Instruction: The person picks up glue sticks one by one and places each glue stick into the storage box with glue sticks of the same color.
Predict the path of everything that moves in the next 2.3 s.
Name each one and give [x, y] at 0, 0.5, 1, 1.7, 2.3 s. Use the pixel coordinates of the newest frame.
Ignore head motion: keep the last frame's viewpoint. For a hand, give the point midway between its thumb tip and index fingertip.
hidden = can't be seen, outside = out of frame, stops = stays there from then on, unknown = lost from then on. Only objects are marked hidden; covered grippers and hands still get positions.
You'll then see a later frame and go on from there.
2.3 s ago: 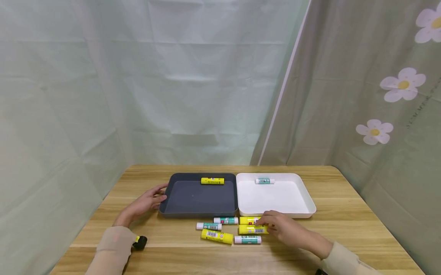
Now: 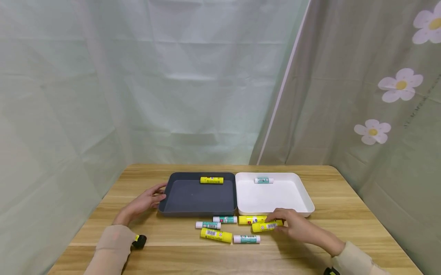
yellow glue stick: [267, 226] [266, 217] [261, 199] [251, 187] [240, 176]
right hand: [263, 227] [261, 218] [256, 200] [246, 189] [235, 177]

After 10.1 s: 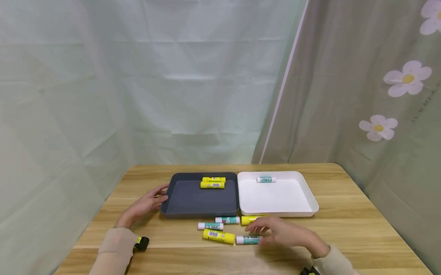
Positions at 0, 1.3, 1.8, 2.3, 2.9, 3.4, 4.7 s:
white and green glue stick: [249, 240] [252, 237] [255, 230] [259, 219] [260, 215] [266, 209] [273, 179]
right hand: [245, 240] [244, 239] [246, 232] [251, 221] [252, 217] [258, 211] [267, 181]

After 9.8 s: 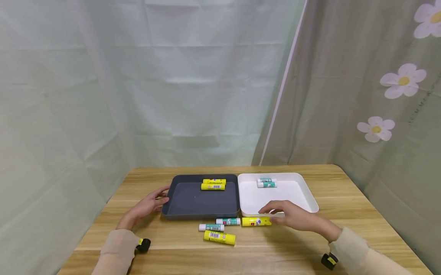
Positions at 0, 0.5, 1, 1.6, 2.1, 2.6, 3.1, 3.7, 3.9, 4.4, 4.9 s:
yellow glue stick: [256, 222] [256, 222] [256, 222] [257, 224] [258, 226] [257, 227] [257, 227] [259, 225] [259, 224] [257, 212] [255, 199]
right hand: [257, 217] [257, 223] [257, 227] [257, 229] [255, 229] [250, 230] [250, 230] [253, 227] [253, 226] [252, 214] [249, 201]

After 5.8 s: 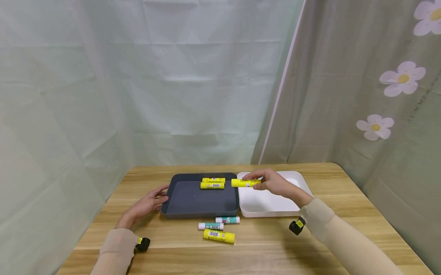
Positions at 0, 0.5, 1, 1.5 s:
yellow glue stick: [246, 183] [240, 179] [232, 177] [228, 177]
right hand: [240, 185] [234, 180] [226, 178] [222, 178]

